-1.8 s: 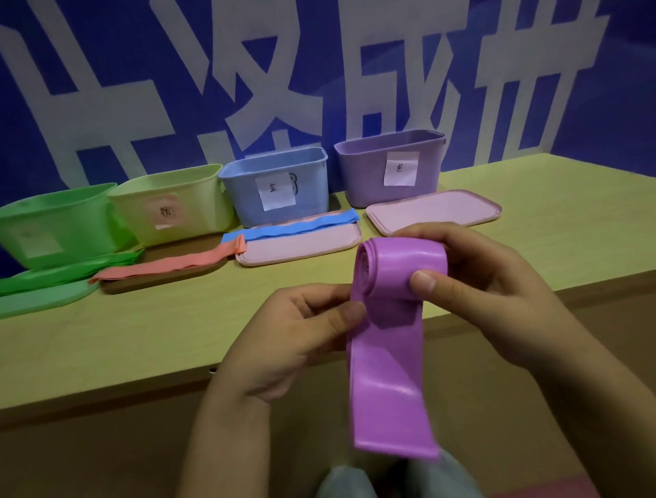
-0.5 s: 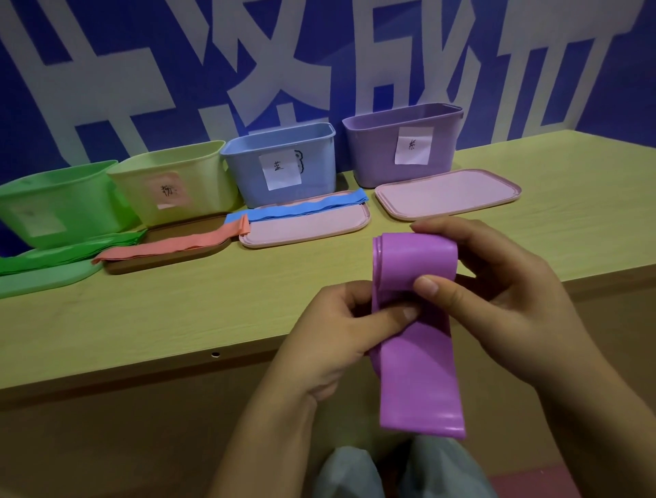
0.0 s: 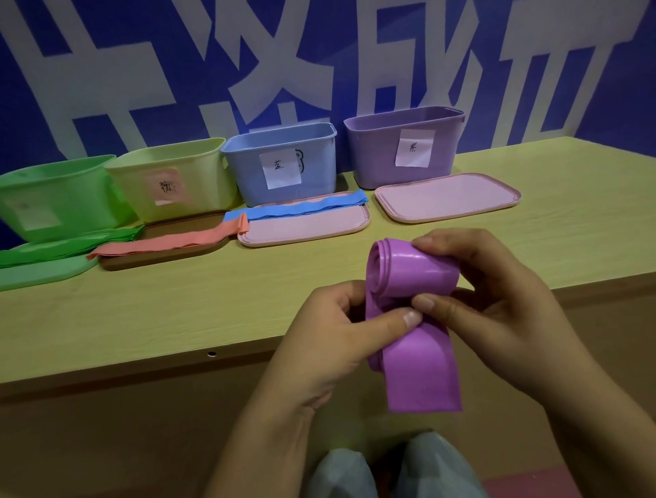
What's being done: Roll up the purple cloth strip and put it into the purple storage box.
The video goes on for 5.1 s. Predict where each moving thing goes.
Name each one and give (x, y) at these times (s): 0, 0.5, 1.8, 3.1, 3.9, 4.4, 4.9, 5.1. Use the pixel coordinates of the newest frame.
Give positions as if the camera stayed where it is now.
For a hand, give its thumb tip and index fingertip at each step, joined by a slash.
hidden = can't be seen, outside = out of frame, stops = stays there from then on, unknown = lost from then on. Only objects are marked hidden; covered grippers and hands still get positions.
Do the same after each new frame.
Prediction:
purple cloth strip: (412, 303) (412, 335) (439, 259) (441, 275) (428, 288) (412, 299) (428, 302) (423, 296)
left hand: (425, 323)/(420, 302) (433, 322)/(423, 296) (422, 299)/(404, 314) (413, 318)/(427, 280) (427, 314)/(419, 292) (422, 322)/(413, 298) (457, 369)/(423, 290) (438, 349)/(414, 268)
right hand: (425, 292)/(418, 247) (457, 321)/(423, 262) (483, 237)/(465, 201) (490, 260)/(466, 215) (462, 292)/(461, 231) (419, 330)/(424, 277) (468, 313)/(424, 261) (447, 322)/(423, 255)

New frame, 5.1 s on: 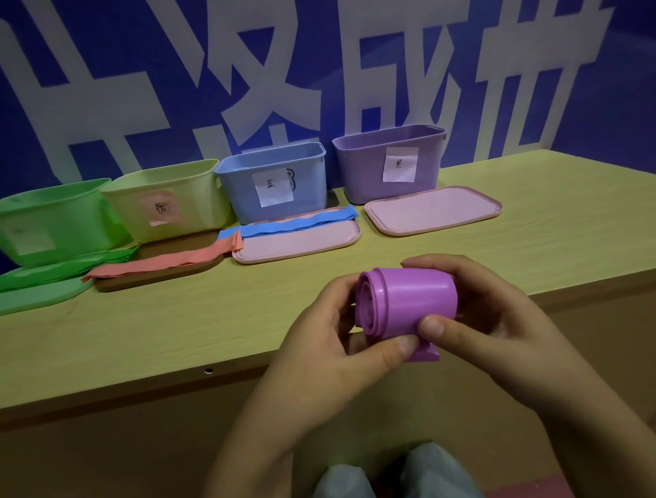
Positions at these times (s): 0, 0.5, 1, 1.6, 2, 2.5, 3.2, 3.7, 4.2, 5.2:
purple cloth strip: (406, 304) (408, 295) (393, 306) (405, 319) (418, 323) (439, 331) (425, 295) (358, 99) (367, 53) (368, 155)
left hand: (421, 353)/(398, 279) (419, 314)/(409, 277) (439, 347)/(400, 275) (441, 351)/(414, 285) (400, 303)/(410, 292) (466, 351)/(421, 304) (427, 264)/(403, 274) (360, 96)/(354, 108) (361, 67)/(364, 71) (362, 143)/(361, 140)
right hand: (426, 327)/(405, 267) (413, 337)/(402, 269) (408, 339)/(393, 315) (424, 299)/(400, 307) (407, 332)/(400, 299) (458, 328)/(412, 303) (415, 266)/(414, 290) (365, 137)/(358, 101) (366, 85)/(366, 62) (374, 187)/(372, 176)

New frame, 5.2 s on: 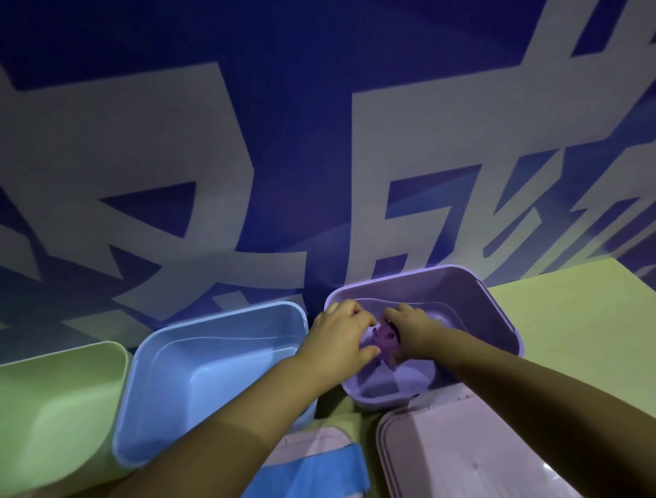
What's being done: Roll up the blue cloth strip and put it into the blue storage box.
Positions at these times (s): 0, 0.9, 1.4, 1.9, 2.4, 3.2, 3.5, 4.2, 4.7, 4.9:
purple cloth strip: (386, 340) (392, 359) hidden hidden hidden hidden hidden hidden hidden hidden
blue cloth strip: (302, 478) (254, 495) outside outside outside hidden hidden hidden hidden hidden
left hand: (380, 342)/(376, 314) outside/(314, 477) (260, 490)/(263, 457) outside outside unknown
right hand: (389, 367)/(382, 322) (352, 462)/(361, 425) (341, 470)/(337, 478) outside unknown

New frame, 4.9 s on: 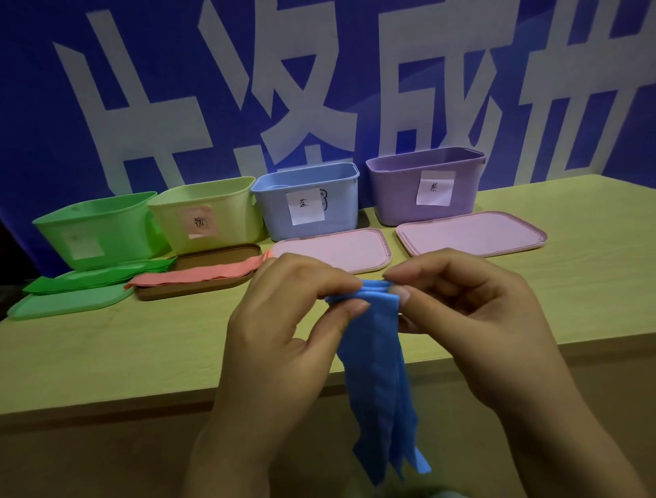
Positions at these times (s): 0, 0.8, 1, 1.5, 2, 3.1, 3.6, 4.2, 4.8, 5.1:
blue cloth strip: (377, 375) (378, 386) (376, 397) (387, 395) (386, 399) (390, 406) (390, 411) (372, 401) (370, 399) (377, 403)
left hand: (365, 293)/(361, 272) (366, 307)/(363, 293) (365, 311)/(363, 300) (370, 316)/(365, 311) (368, 313)/(364, 312) (376, 330)/(378, 275) (373, 338)/(378, 310) (387, 314)/(393, 293) (338, 305)/(374, 321) (367, 295)/(386, 313)
right hand: (391, 292)/(383, 284) (398, 321)/(387, 303) (401, 314)/(389, 304) (401, 306)/(390, 293) (405, 310)/(390, 296) (409, 329)/(408, 317) (409, 328)/(380, 313) (414, 317)/(377, 308) (390, 317)/(370, 314) (387, 322)/(368, 318)

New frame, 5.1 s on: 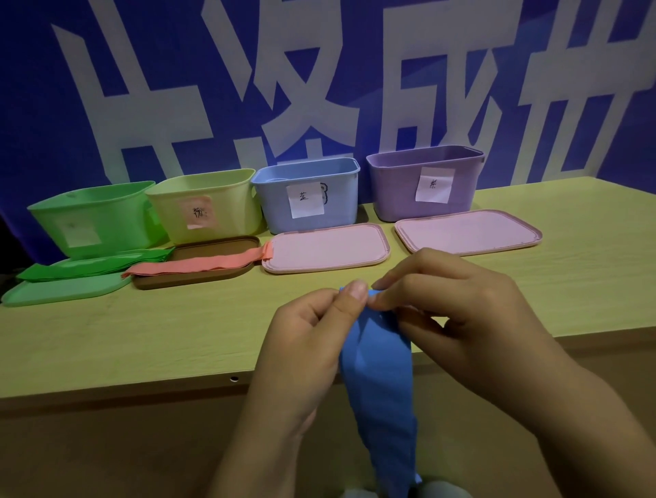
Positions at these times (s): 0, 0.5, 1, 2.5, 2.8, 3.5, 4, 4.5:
blue cloth strip: (380, 385) (372, 382) (371, 380) (385, 362) (377, 366) (385, 334) (397, 304) (393, 324)
left hand: (374, 280)/(390, 301) (361, 296)/(385, 298) (365, 298)/(377, 281) (381, 258)/(397, 261) (384, 264)/(395, 277) (376, 258)/(381, 246) (372, 255)/(394, 237) (384, 269)/(389, 251)
right hand: (391, 309)/(372, 305) (385, 271)/(359, 262) (372, 286)/(365, 279) (391, 279)/(367, 253) (384, 278)/(359, 255) (409, 217)/(387, 197) (407, 195)/(384, 172) (408, 208)/(387, 183)

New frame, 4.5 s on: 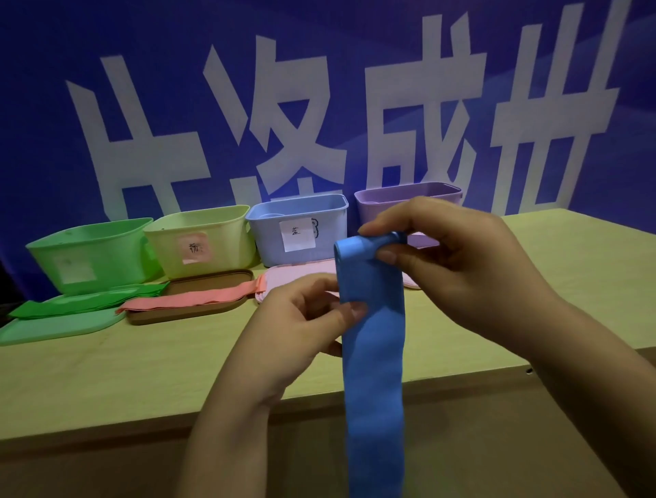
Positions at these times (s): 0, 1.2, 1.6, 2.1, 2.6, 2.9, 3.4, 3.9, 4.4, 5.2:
blue cloth strip: (373, 354) (380, 364) (376, 367) (372, 362) (366, 377) (362, 348) (379, 358) (371, 354) (374, 339) (359, 358)
left hand: (365, 303)/(370, 287) (371, 290)/(379, 266) (355, 298)/(371, 283) (352, 290)/(374, 300) (351, 318)/(361, 296) (358, 319)/(349, 276) (356, 312)/(361, 291) (372, 309)/(381, 292) (376, 303)/(384, 296) (371, 288)/(372, 274)
right hand: (382, 251)/(363, 230) (386, 264)/(371, 249) (378, 283)/(361, 271) (370, 303)/(354, 293) (355, 299)/(335, 284) (359, 287)/(342, 264) (370, 266)/(351, 245) (377, 261)/(350, 237) (377, 268)/(368, 251) (372, 279)/(341, 254)

